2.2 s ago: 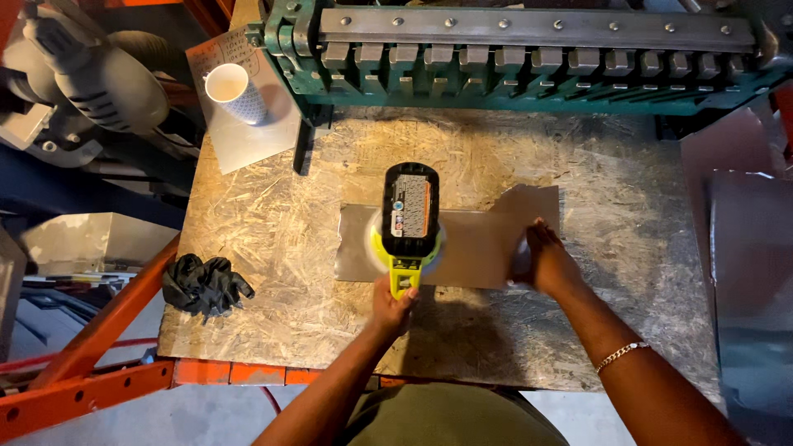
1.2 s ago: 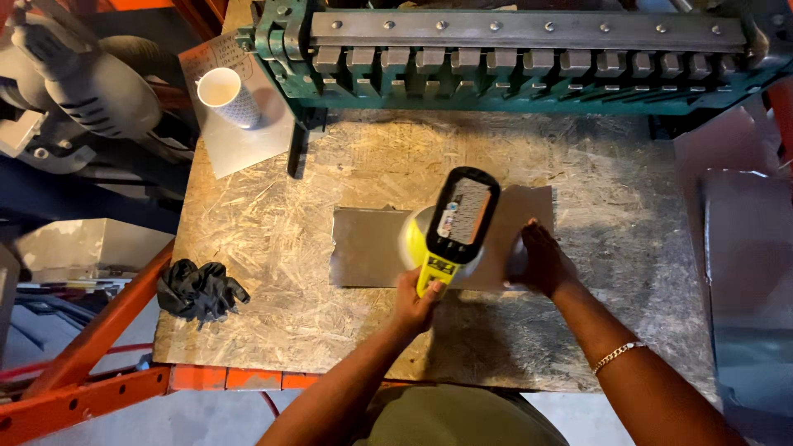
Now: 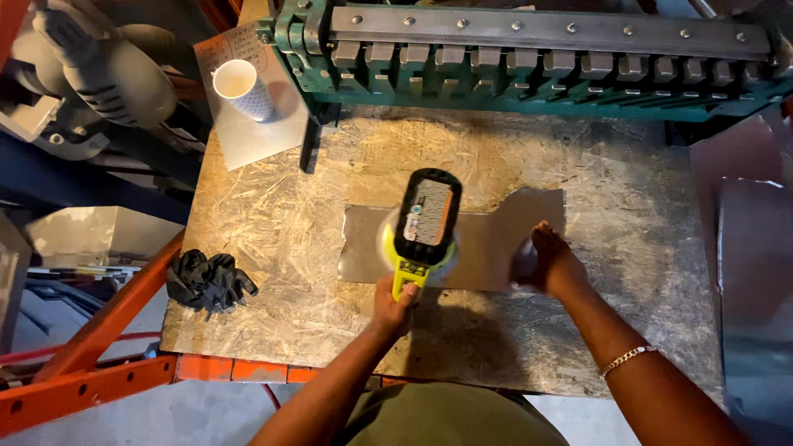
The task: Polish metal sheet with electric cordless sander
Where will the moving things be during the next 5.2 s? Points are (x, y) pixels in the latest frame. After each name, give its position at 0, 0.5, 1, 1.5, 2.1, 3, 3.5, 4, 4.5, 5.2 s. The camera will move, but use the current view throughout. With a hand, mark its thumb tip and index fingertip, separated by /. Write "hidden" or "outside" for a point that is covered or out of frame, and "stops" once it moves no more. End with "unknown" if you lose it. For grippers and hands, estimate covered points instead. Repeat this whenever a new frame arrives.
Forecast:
yellow-green cordless sander with black battery: (423, 235) (484, 229) (434, 235) (379, 227) (380, 256) (378, 262) (442, 247) (495, 238) (439, 230) (378, 213)
left hand: (417, 285)/(415, 296) (479, 277)/(474, 287) (423, 285)/(420, 294) (378, 273)/(381, 288) (374, 307)/(375, 318) (371, 318)/(373, 328) (434, 299)/(428, 311) (489, 288)/(477, 298) (434, 279)/(432, 289) (375, 259)/(379, 277)
right hand: (516, 282)/(534, 233) (515, 283)/(531, 229) (513, 284)/(533, 232) (523, 283)/(535, 232) (514, 283)/(537, 233) (511, 288)/(538, 227) (527, 280)/(532, 232) (526, 277)/(525, 229) (526, 280)/(532, 231) (533, 281)/(533, 233)

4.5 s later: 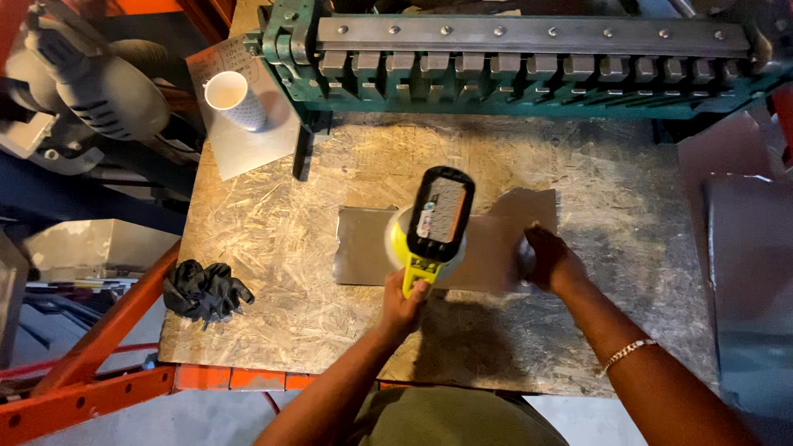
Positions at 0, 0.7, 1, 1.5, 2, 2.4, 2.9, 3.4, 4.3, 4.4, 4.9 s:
yellow-green cordless sander with black battery: (432, 232) (371, 217) (383, 218) (448, 220) (481, 232) (415, 226) (365, 223) (407, 242) (482, 222) (484, 220) (433, 240)
left hand: (428, 281)/(427, 290) (369, 262)/(374, 281) (379, 262)/(383, 278) (444, 269)/(438, 280) (472, 282)/(465, 292) (416, 278)/(416, 286) (363, 269)/(371, 281) (406, 294)/(404, 307) (477, 269)/(470, 283) (478, 268)/(470, 279) (426, 292)/(423, 300)

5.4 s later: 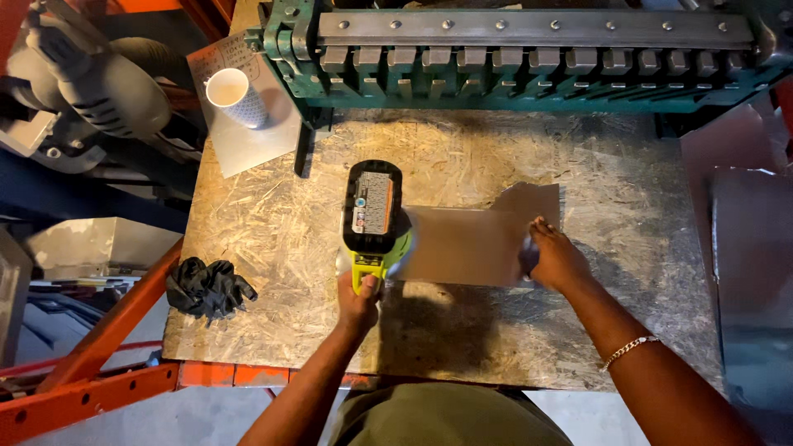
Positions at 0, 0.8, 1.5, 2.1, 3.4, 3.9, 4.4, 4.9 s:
yellow-green cordless sander with black battery: (374, 227) (371, 255) (413, 243) (491, 243) (371, 220) (401, 228) (457, 221) (491, 226)
left hand: (372, 272)/(377, 286) (362, 304)/(362, 319) (405, 294)/(404, 306) (479, 293)/(471, 302) (368, 265)/(375, 279) (401, 275)/(401, 287) (449, 270)/(446, 283) (483, 275)/(477, 286)

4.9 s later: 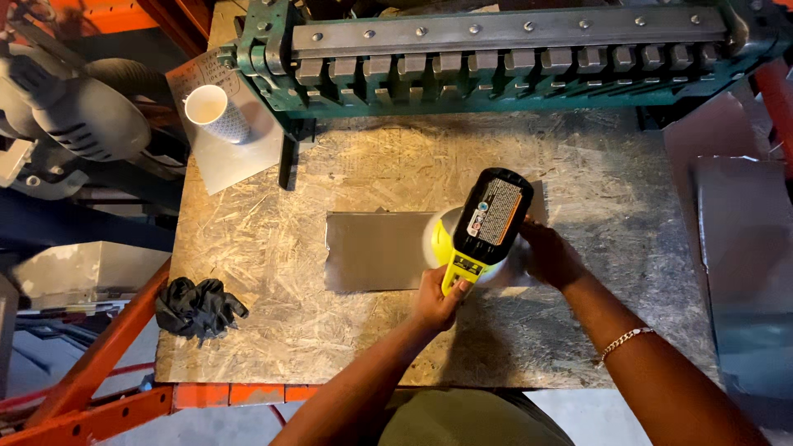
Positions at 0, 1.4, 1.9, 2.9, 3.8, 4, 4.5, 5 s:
yellow-green cordless sander with black battery: (478, 232) (358, 241) (386, 243) (470, 236) (468, 237) (465, 240) (501, 239) (535, 217)
left hand: (472, 281)/(468, 292) (362, 287)/(367, 299) (388, 291)/(391, 302) (465, 289)/(459, 298) (392, 255)/(377, 233) (395, 279)/(373, 240) stops
right hand: (529, 262)/(515, 228) (530, 269)/(519, 225) (531, 269)/(519, 227) (528, 263)/(523, 224) (478, 279)/(475, 262) (478, 279)/(476, 292) (513, 271)/(509, 289) (548, 245)/(537, 267)

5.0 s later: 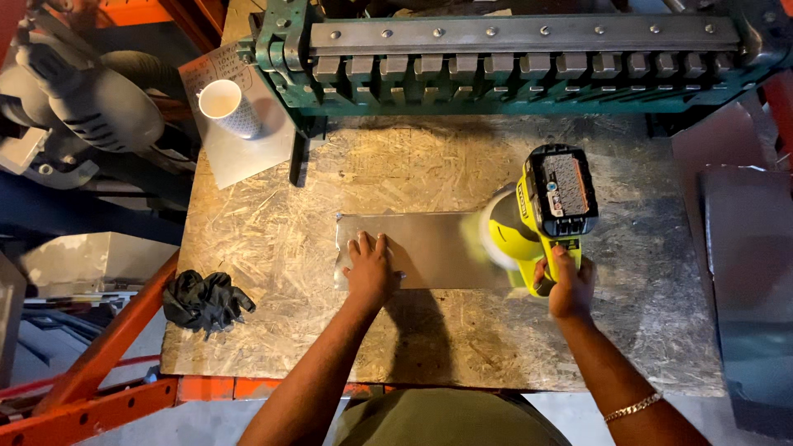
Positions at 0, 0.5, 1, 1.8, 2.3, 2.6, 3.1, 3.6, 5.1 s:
yellow-green cordless sander with black battery: (543, 218) (557, 205) (559, 206) (565, 252) (537, 227) (543, 230) (554, 243) (548, 247) (516, 245)
right hand: (555, 245)/(543, 267) (570, 226)/(555, 246) (576, 230)/(561, 250) (584, 292)/(563, 304) (556, 260)/(545, 277) (560, 259)/(548, 276) (573, 275)/(557, 297) (567, 284)/(552, 297) (542, 278)/(537, 287)

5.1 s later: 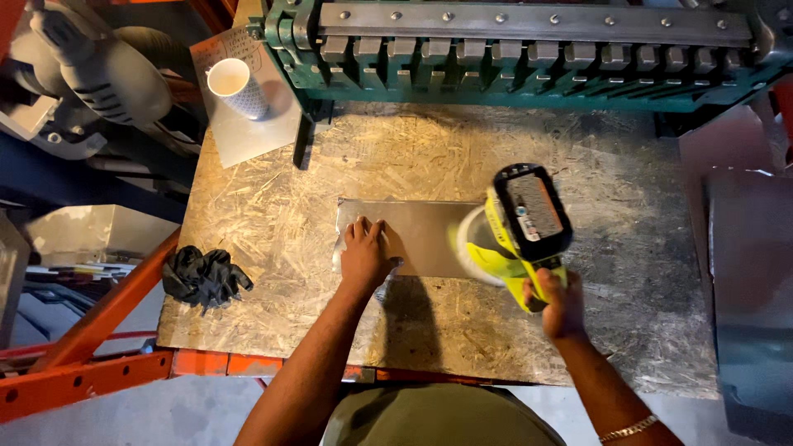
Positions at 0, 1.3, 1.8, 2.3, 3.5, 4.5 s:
yellow-green cordless sander with black battery: (517, 237) (565, 201) (562, 201) (562, 203) (561, 203) (530, 231)
right hand: (540, 270)/(536, 279) (582, 229)/(563, 246) (590, 235)/(561, 236) (573, 242)/(554, 246) (574, 247)/(558, 252) (554, 270)/(544, 282)

